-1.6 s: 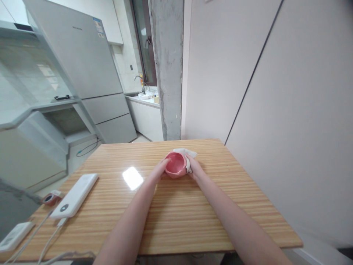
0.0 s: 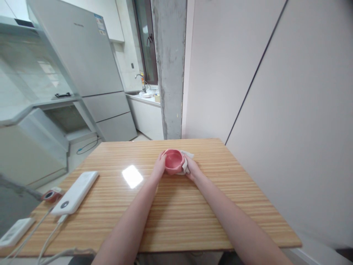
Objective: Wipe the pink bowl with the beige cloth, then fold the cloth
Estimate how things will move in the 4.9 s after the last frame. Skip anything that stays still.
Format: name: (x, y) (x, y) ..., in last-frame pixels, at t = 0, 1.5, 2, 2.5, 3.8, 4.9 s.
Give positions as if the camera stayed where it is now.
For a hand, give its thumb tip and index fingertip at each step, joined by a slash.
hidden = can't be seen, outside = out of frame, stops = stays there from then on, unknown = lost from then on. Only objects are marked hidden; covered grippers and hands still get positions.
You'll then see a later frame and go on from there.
pink bowl: (174, 162) (171, 155) (216, 146) (220, 148) stops
beige cloth: hidden (174, 178) (176, 170) (176, 170) (176, 161) (175, 159)
left hand: (167, 153)/(168, 151) (164, 150)/(164, 150) (185, 175)/(182, 172) (183, 179)/(182, 176) (156, 162)/(154, 158) (150, 158)/(151, 155)

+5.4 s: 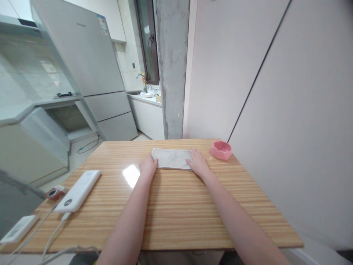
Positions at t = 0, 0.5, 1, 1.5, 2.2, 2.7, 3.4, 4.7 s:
beige cloth: (174, 159) (174, 159) (175, 160) (173, 162) (176, 164) (184, 170) (238, 179) (240, 179)
left hand: (156, 159)/(151, 157) (155, 159)/(152, 161) (154, 156)/(152, 149) (177, 166)/(182, 163) (172, 159)/(173, 154) (170, 160)/(171, 155) (175, 161)/(174, 164) (175, 166)/(180, 165)
right hand: (188, 159)/(190, 152) (186, 161)/(192, 153) (193, 161)/(192, 156) (186, 162)/(184, 158) (183, 160)/(179, 154) (178, 165)/(183, 165) (223, 171)/(224, 170) (176, 164)/(174, 162)

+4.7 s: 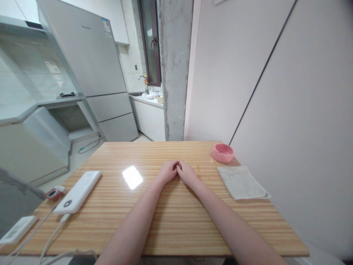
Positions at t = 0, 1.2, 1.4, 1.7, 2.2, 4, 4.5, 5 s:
pink bowl: (223, 153) (223, 153) (223, 153) (223, 153) (223, 152) (122, 155) stops
beige cloth: (242, 183) (242, 183) (242, 183) (242, 183) (242, 183) (249, 182) (181, 180) (115, 184)
left hand: (177, 168)/(181, 167) (177, 168)/(181, 168) (177, 168)/(181, 167) (177, 168)/(181, 168) (178, 167)/(180, 170) (131, 157)/(119, 151) (178, 174)/(171, 159) (105, 176)/(105, 163)
right hand: (177, 166)/(175, 164) (178, 166)/(175, 164) (178, 166)/(175, 164) (177, 166)/(174, 164) (217, 154)/(222, 154) (213, 165)/(212, 161) (178, 162)/(177, 157) (184, 159)/(184, 157)

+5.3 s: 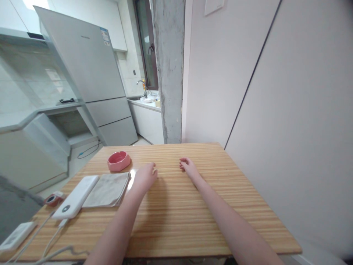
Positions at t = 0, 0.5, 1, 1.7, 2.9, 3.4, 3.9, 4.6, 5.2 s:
pink bowl: (119, 161) (119, 161) (119, 161) (119, 161) (119, 161) (119, 161) (122, 158) (173, 164) (174, 164)
left hand: (156, 169)/(156, 167) (178, 163)/(182, 163) (179, 164)/(183, 163) (179, 163)/(183, 163) (178, 164)/(182, 163) (154, 154)/(154, 151) (132, 160)/(132, 159) (175, 174)/(175, 174) (158, 164)/(164, 158)

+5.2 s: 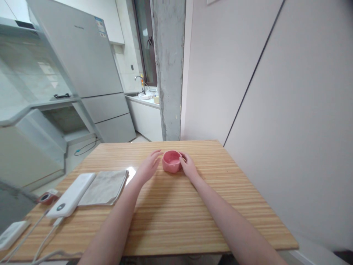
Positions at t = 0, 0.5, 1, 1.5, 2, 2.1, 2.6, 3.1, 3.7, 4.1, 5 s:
pink bowl: (172, 162) (172, 162) (172, 161) (174, 158) (172, 162) (172, 162) (171, 160) (168, 154) stops
beige cloth: (104, 188) (122, 182) (144, 183) (168, 166) (195, 149) (177, 150) (175, 160) (175, 157) stops
left hand: (156, 162)/(162, 155) (126, 173)/(122, 163) (133, 178)/(131, 176) (164, 161)/(162, 145) (167, 156)/(162, 152) (166, 157)/(166, 153) (167, 157)/(169, 154) (169, 155)/(165, 153) (171, 156)/(163, 150) (167, 153)/(163, 149) (171, 156)/(165, 152)
right hand: (179, 157)/(178, 153) (179, 157)/(178, 153) (179, 157)/(178, 153) (176, 158)/(177, 146) (196, 148)/(194, 144) (180, 159)/(176, 153) (170, 173)/(171, 167) (173, 167)/(169, 165) (172, 167)/(168, 164) (173, 167)/(171, 167) (174, 168)/(169, 164)

